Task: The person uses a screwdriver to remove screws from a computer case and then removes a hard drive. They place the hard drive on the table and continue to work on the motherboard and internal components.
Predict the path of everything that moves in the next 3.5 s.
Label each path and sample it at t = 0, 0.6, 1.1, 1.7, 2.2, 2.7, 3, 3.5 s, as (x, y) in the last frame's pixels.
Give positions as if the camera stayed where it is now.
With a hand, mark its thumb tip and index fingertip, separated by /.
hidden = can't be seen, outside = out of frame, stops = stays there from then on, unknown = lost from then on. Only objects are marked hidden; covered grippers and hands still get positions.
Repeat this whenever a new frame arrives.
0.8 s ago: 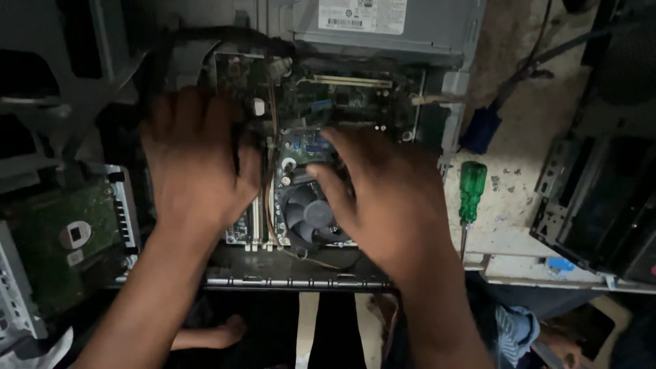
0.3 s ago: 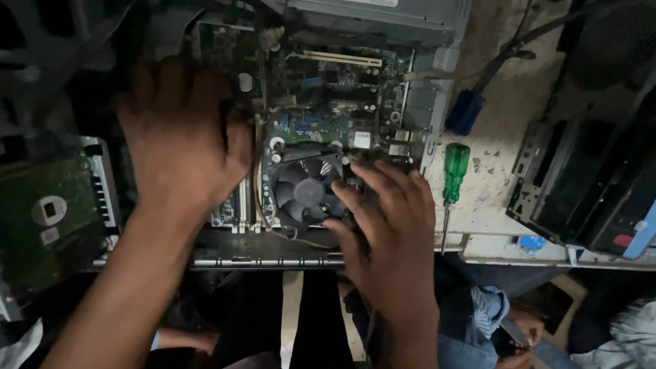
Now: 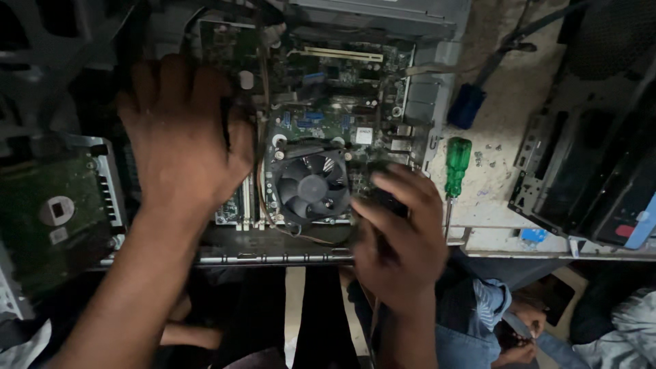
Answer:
black plastic fan shroud: (383, 210) (435, 221) (436, 222) (435, 222) (431, 224) (424, 222) (428, 220) (429, 220)
left hand: (238, 122)/(214, 97) (237, 120)/(217, 96) (239, 119)/(217, 97) (221, 112)/(206, 85) (227, 121)/(207, 84) (300, 175)/(277, 121) (344, 241)/(321, 130) (340, 221)/(329, 141)
right hand: (364, 220)/(358, 201) (466, 230)/(472, 204) (492, 232)/(477, 200) (479, 225)/(472, 201) (476, 224)/(463, 207) (479, 225)/(462, 205) (479, 220)/(468, 193) (478, 220)/(467, 180)

